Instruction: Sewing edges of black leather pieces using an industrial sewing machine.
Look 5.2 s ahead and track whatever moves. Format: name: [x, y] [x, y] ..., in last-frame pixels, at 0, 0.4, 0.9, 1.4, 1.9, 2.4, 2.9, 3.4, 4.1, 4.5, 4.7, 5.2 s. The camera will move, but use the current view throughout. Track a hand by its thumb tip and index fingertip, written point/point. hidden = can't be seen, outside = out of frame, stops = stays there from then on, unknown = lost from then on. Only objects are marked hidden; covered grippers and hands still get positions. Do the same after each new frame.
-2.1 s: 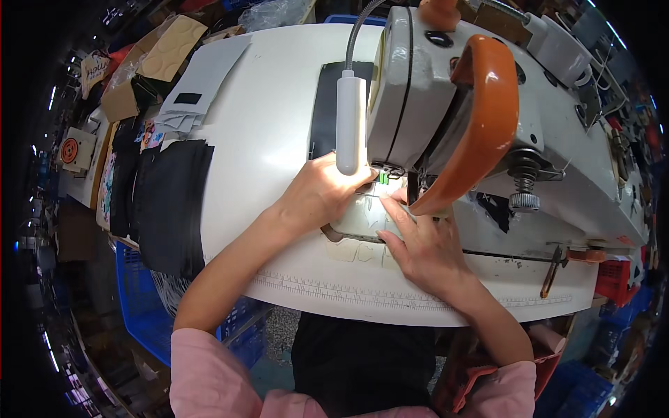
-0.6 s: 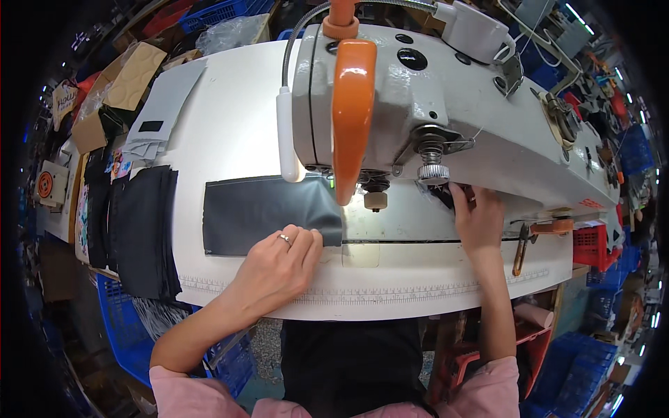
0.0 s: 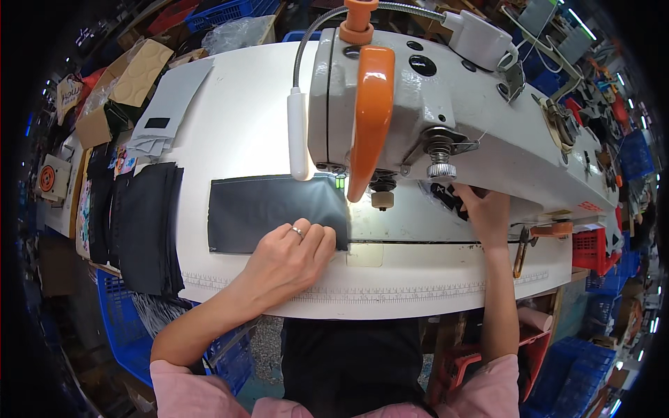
black leather piece with stitched edges: [278, 213] [278, 213] [278, 212] [276, 209] [264, 207] [258, 206] [258, 206] [258, 206] [258, 206] [262, 192] [273, 208] [274, 210]
small black label tab: hidden [459, 199] [374, 247] [353, 264] [358, 236] [349, 226] [345, 224] [340, 217] [340, 209] [341, 211] hidden hidden
left hand: [321, 243]/[326, 231] [321, 241]/[326, 229] [325, 239]/[323, 239] [319, 246]/[325, 229] [316, 216]/[323, 210] [339, 236]/[336, 235] [339, 226]/[339, 227] [330, 217]/[330, 222] [329, 211]/[326, 215] [316, 227]/[325, 208] [322, 239]/[336, 218] [323, 244]/[339, 217]
right hand: [458, 183]/[461, 176] [460, 204]/[462, 196] [380, 254]/[377, 250] [359, 266]/[349, 260] [359, 250]/[355, 235] [348, 237]/[351, 225] [350, 232]/[351, 219] [347, 254]/[343, 239] stops

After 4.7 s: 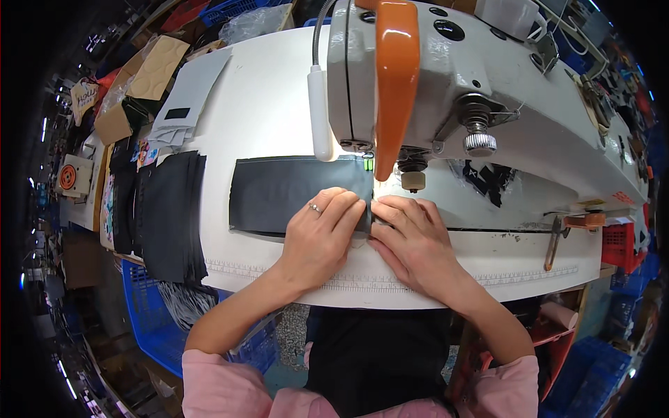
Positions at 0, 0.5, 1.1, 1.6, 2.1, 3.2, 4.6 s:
black leather piece with stitched edges: [299, 192] [300, 195] [301, 194] [299, 192] [301, 195] [300, 181] [295, 140]
left hand: [350, 224]/[364, 202] [351, 229]/[368, 201] [344, 233]/[361, 207] [351, 212]/[362, 199] [341, 233]/[358, 209] [340, 230]/[357, 214] [341, 182]/[358, 165]
right hand: [375, 240]/[371, 226] [377, 241]/[373, 227] [389, 230]/[379, 212] unknown

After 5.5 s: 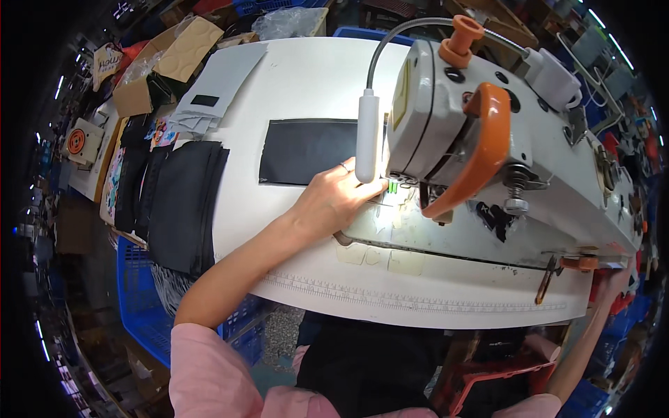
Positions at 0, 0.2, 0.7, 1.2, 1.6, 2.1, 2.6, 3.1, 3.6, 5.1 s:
black leather piece with stitched edges: [320, 149] [293, 142] [347, 246] [344, 249] [350, 257] [342, 255] [351, 226] [354, 214] [354, 215] [342, 171]
left hand: [358, 199]/[377, 186] [372, 150]/[375, 137] [368, 213]/[372, 190] [357, 226]/[378, 212] [369, 237]/[383, 215] [366, 242]/[376, 209] [373, 213]/[375, 183] [363, 285]/[369, 263] [358, 282]/[370, 264] [371, 225]/[381, 207]
right hand: [625, 258]/[623, 245] [623, 257]/[620, 245] [408, 286]/[408, 260] [384, 294]/[375, 275] [390, 297]/[380, 283] [381, 292]/[366, 275] [392, 260]/[383, 244] [397, 298]/[390, 279] [393, 298]/[387, 280] [392, 266]/[383, 249]

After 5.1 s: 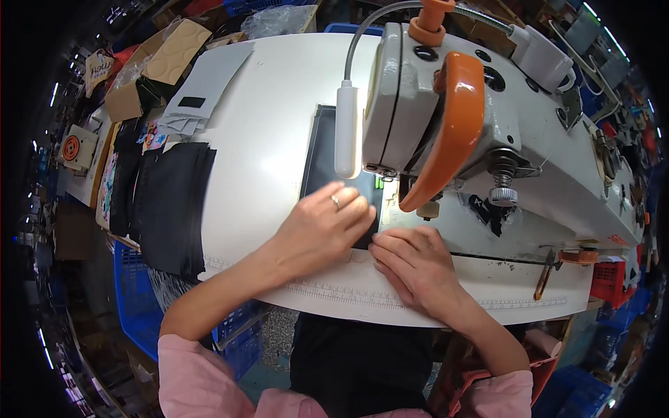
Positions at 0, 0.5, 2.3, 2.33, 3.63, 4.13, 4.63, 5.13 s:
black leather piece with stitched edges: [329, 167] [326, 149] [345, 45] stops
grey fabric panel with black patch: [209, 79] [209, 79] [216, 75] [217, 75] [310, 246] [302, 244] [302, 244] [330, 261]
left hand: [359, 222]/[369, 203] [351, 220]/[367, 202] [196, 123]/[196, 94] [197, 124]/[197, 93] [328, 330]/[343, 296] [298, 273]/[293, 268] [302, 313]/[295, 310] [359, 251]/[365, 213]
right hand: [382, 263]/[373, 247] [386, 229]/[383, 208] [219, 107]/[207, 97] [221, 107]/[210, 97] [502, 341]/[506, 333] [501, 376]/[504, 377] [508, 361]/[505, 364] [535, 398]/[531, 395]

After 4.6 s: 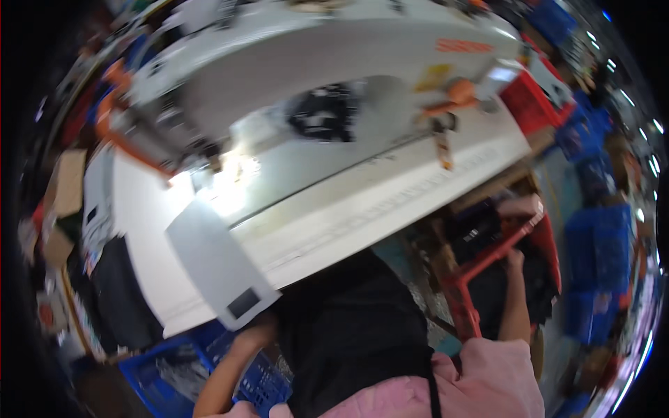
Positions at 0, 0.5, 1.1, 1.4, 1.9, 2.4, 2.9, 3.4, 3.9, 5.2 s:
grey fabric panel with black patch: [219, 263] [241, 262] [219, 268] [219, 268] [219, 268] [219, 268] [219, 268] [219, 268] [219, 268] hidden
black fabric strip: hidden hidden [292, 257] [268, 263] [240, 247] [249, 247] [250, 250] [253, 243] [251, 244] hidden
plain black leather piece: [123, 293] [123, 293] [123, 293] [123, 293] [123, 293] [123, 293] [123, 293] [139, 297] [115, 299] [229, 263]
left hand: [276, 324]/[270, 325] [252, 237]/[233, 206] [272, 261]/[284, 250] [231, 234]/[248, 224] [219, 208]/[222, 212] [225, 204]/[221, 214] [207, 209]/[202, 208] [114, 281]/[105, 285] [80, 285]/[78, 286] [193, 232]/[177, 216]
right hand: [504, 245]/[505, 249] [555, 259]/[549, 258] [333, 267]/[332, 262] [318, 277]/[314, 272] [278, 286]/[260, 283] [278, 297]/[262, 294] [268, 277]/[252, 255] [275, 272]/[256, 250] [276, 273]/[253, 249] [273, 274]/[265, 255]

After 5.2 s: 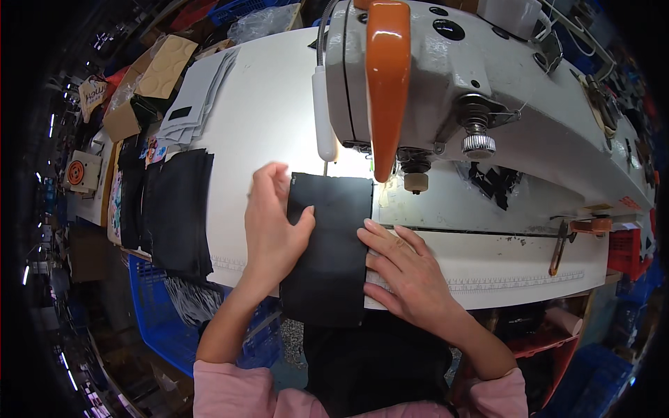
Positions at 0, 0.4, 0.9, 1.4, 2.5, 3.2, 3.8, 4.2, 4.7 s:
plain black leather piece: [327, 251] [325, 255] [323, 255] [331, 244] [339, 244] [334, 219] stops
left hand: [303, 200]/[295, 174] [357, 180]/[338, 181] [353, 176]/[338, 173] [354, 167]/[350, 166] [371, 211]/[370, 183] [345, 302]/[358, 278] [354, 290]/[363, 282] stops
right hand: [368, 286]/[371, 266] [368, 286]/[371, 266] [369, 286]/[371, 266] [378, 271]/[379, 253] [557, 231]/[563, 220] [371, 311]/[369, 297] [373, 314]/[369, 300] [376, 295]/[380, 290] [384, 289]/[386, 284]

